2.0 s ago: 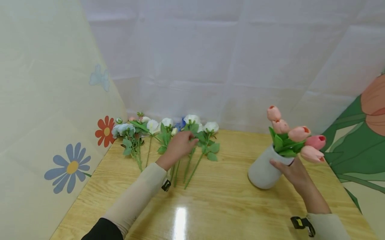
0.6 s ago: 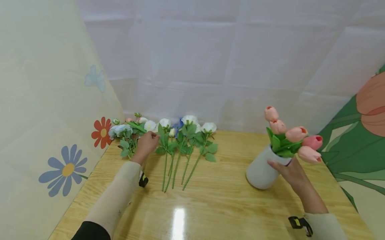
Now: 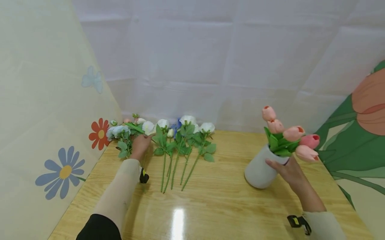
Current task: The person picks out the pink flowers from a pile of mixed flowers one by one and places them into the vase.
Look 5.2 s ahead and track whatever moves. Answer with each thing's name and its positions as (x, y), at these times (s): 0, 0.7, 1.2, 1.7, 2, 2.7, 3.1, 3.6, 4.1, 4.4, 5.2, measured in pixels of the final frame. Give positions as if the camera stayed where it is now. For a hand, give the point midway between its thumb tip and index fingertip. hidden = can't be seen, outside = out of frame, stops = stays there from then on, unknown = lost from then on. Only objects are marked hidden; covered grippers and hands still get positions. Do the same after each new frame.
pink tulip: (137, 129) (138, 130) (140, 129) (149, 121) (159, 118) (170, 115) (175, 115) (183, 115) (191, 115) (200, 115) (220, 112)
left hand: (157, 140) (159, 139) (154, 137) (162, 131) (170, 130) (182, 130) (186, 130) (194, 131) (203, 131) (212, 133) (233, 130)

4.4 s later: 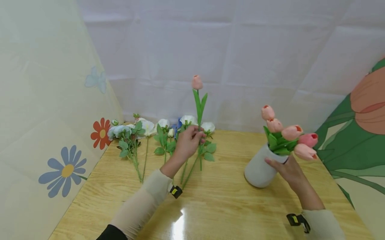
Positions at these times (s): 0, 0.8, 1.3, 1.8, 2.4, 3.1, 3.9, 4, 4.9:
pink tulip: (200, 115) (219, 112) (234, 104) (244, 98) (257, 100) (287, 123) (278, 136) (279, 136) (280, 142)
left hand: (212, 132) (233, 129) (251, 124) (262, 118) (275, 118) (291, 142) (287, 149) (287, 147) (285, 152)

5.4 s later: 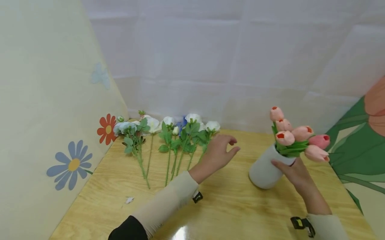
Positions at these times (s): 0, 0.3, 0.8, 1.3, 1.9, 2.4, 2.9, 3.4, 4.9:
light blue flower stem: (132, 140) (132, 140) (132, 140) (132, 140) (131, 140) (127, 141) (123, 133) (130, 126) (156, 140)
pale pink rose stem with bud: (141, 129) (141, 129) (141, 129) (141, 129) (141, 129) (141, 129) (141, 129) (141, 129) (135, 135)
left hand: (246, 145) (213, 142) (183, 141) (162, 146) (146, 155) (134, 157) (130, 147) (135, 144) (145, 156)

